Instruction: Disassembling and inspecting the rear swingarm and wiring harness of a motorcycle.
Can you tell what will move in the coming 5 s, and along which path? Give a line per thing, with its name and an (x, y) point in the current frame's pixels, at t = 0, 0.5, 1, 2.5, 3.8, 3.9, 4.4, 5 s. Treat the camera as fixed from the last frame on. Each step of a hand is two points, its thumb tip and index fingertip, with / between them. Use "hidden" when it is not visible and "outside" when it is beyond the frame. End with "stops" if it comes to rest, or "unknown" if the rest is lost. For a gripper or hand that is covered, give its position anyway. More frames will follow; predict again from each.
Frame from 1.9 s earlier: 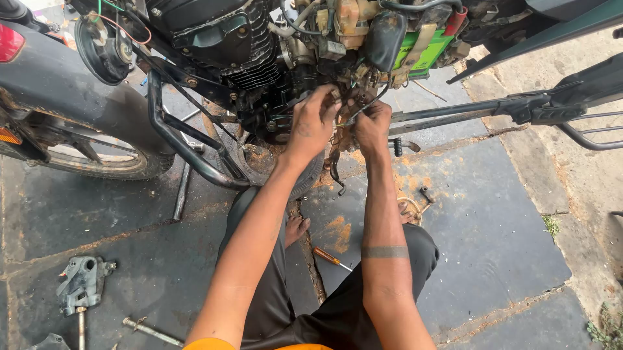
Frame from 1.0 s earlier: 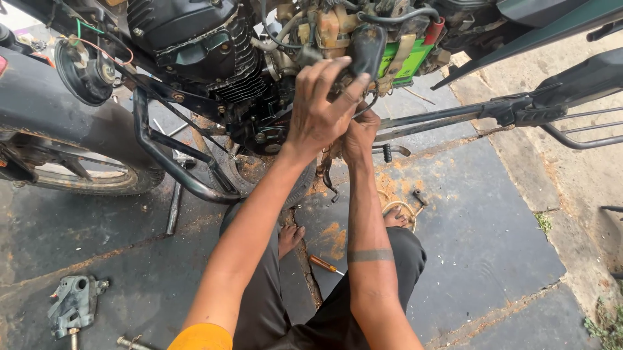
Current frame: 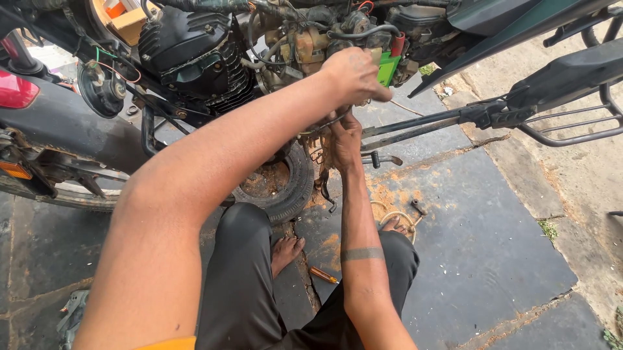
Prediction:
black-sleeved wiring harness with connectors: (337, 119) (337, 124) (324, 137) (339, 125) (334, 126) (333, 127) (339, 127) (333, 131)
left hand: (366, 89)/(369, 92) (342, 99)/(351, 92) (329, 99)/(352, 80) (343, 102)/(348, 99) (335, 104)/(331, 102) (330, 105)/(328, 101) (337, 102)/(339, 101) (342, 108)/(338, 106)

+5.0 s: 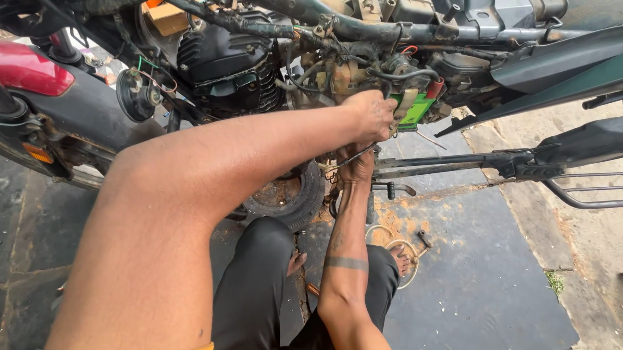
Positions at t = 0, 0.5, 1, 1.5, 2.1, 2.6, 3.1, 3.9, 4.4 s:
black-sleeved wiring harness with connectors: (356, 156) (355, 163) (370, 158) (370, 154) (375, 146) (382, 152) (390, 149) (355, 137) (363, 131)
left hand: (369, 135)/(365, 133) (377, 133)/(375, 122) (366, 123)/(366, 118) (372, 129)/(369, 127) (366, 141)/(374, 133) (376, 175)/(379, 168) (365, 151)/(368, 140) (351, 144)/(348, 139) (364, 124)/(358, 120)
right hand: (363, 141)/(363, 134) (359, 139)/(357, 123) (365, 136)/(358, 133) (361, 135)/(360, 129) (375, 140)/(375, 132) (383, 147)/(387, 143) (395, 159)/(392, 157) (358, 142)/(358, 136) (356, 143)/(353, 135)

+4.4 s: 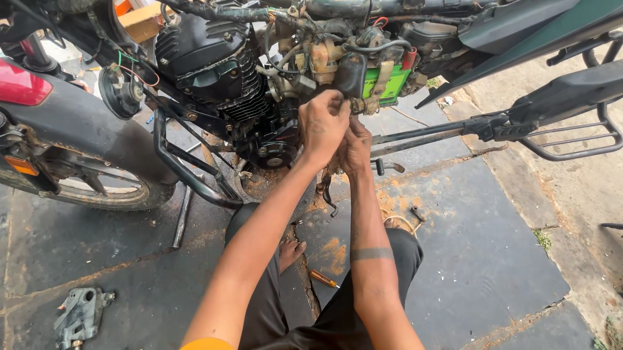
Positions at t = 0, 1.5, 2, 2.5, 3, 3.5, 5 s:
right hand: (342, 123)/(339, 115) (344, 121)/(345, 120) (343, 124)/(348, 113) (353, 120)/(352, 113) (351, 119)/(356, 113) (342, 127)/(353, 114) (338, 123)/(338, 113)

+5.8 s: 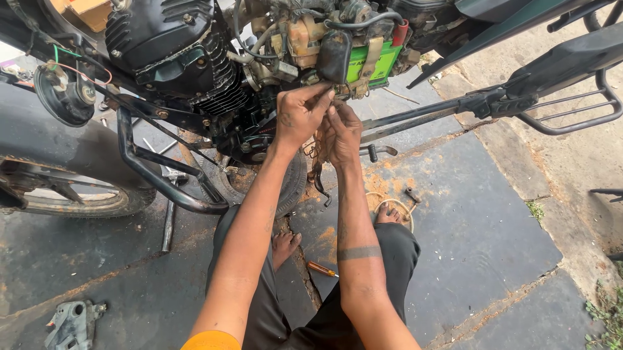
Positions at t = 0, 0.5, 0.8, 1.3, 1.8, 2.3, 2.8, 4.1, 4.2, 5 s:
left hand: (331, 92)/(330, 83) (332, 93)/(331, 83) (331, 94)/(330, 84) (330, 93)/(331, 84) (341, 86)/(336, 85) (337, 88)/(332, 89) (332, 90)/(326, 91) (333, 90)/(325, 96) stops

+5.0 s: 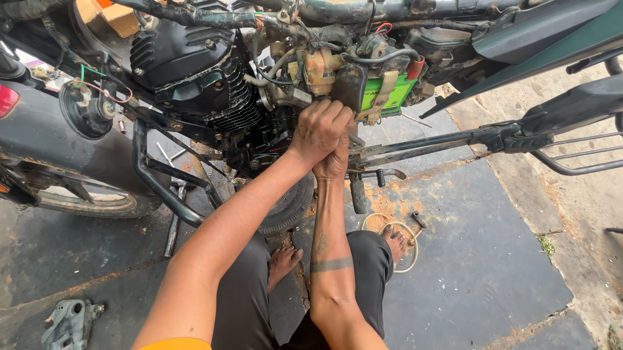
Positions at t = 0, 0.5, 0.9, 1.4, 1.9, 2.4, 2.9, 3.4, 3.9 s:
black-sleeved wiring harness with connectors: (355, 117) (350, 118) (335, 122) (345, 117) (342, 120) (341, 114) stops
left hand: (349, 119)/(341, 120) (348, 117)/(338, 122) (322, 124)/(327, 118) (336, 148)/(348, 124) (328, 136)/(331, 121) (327, 140)/(337, 117) (322, 136)/(335, 117) (321, 138)/(332, 118) (331, 135)/(338, 119)
right hand: (341, 129)/(338, 114) (339, 131)/(337, 116) (341, 136)/(354, 119) (347, 132)/(356, 115) (352, 125)/(355, 119) (347, 116)/(353, 108) (348, 120)/(350, 108) (346, 121)/(348, 118) (347, 121)/(345, 116)

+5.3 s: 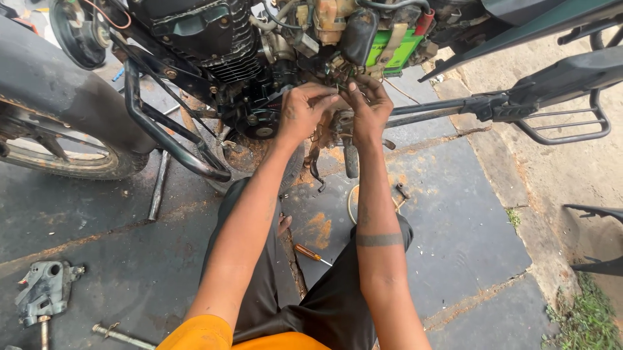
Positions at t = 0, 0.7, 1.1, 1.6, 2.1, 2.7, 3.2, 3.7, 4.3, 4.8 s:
black-sleeved wiring harness with connectors: (342, 86) (352, 77) (357, 78) (359, 80) (358, 76) (355, 76) stops
left hand: (336, 98)/(335, 89) (355, 84)/(346, 74) (359, 71)/(351, 69) (359, 67)/(349, 68) (356, 69)/(358, 70) (353, 68)/(351, 66) stops
right hand: (353, 85)/(358, 77) (348, 88)/(351, 79) (347, 89)/(345, 81) (353, 93)/(355, 81) (346, 89)/(345, 76) (345, 89)/(344, 77) (346, 89)/(344, 79) (347, 82)/(348, 70) (344, 88)/(343, 75) (340, 86)/(339, 72)

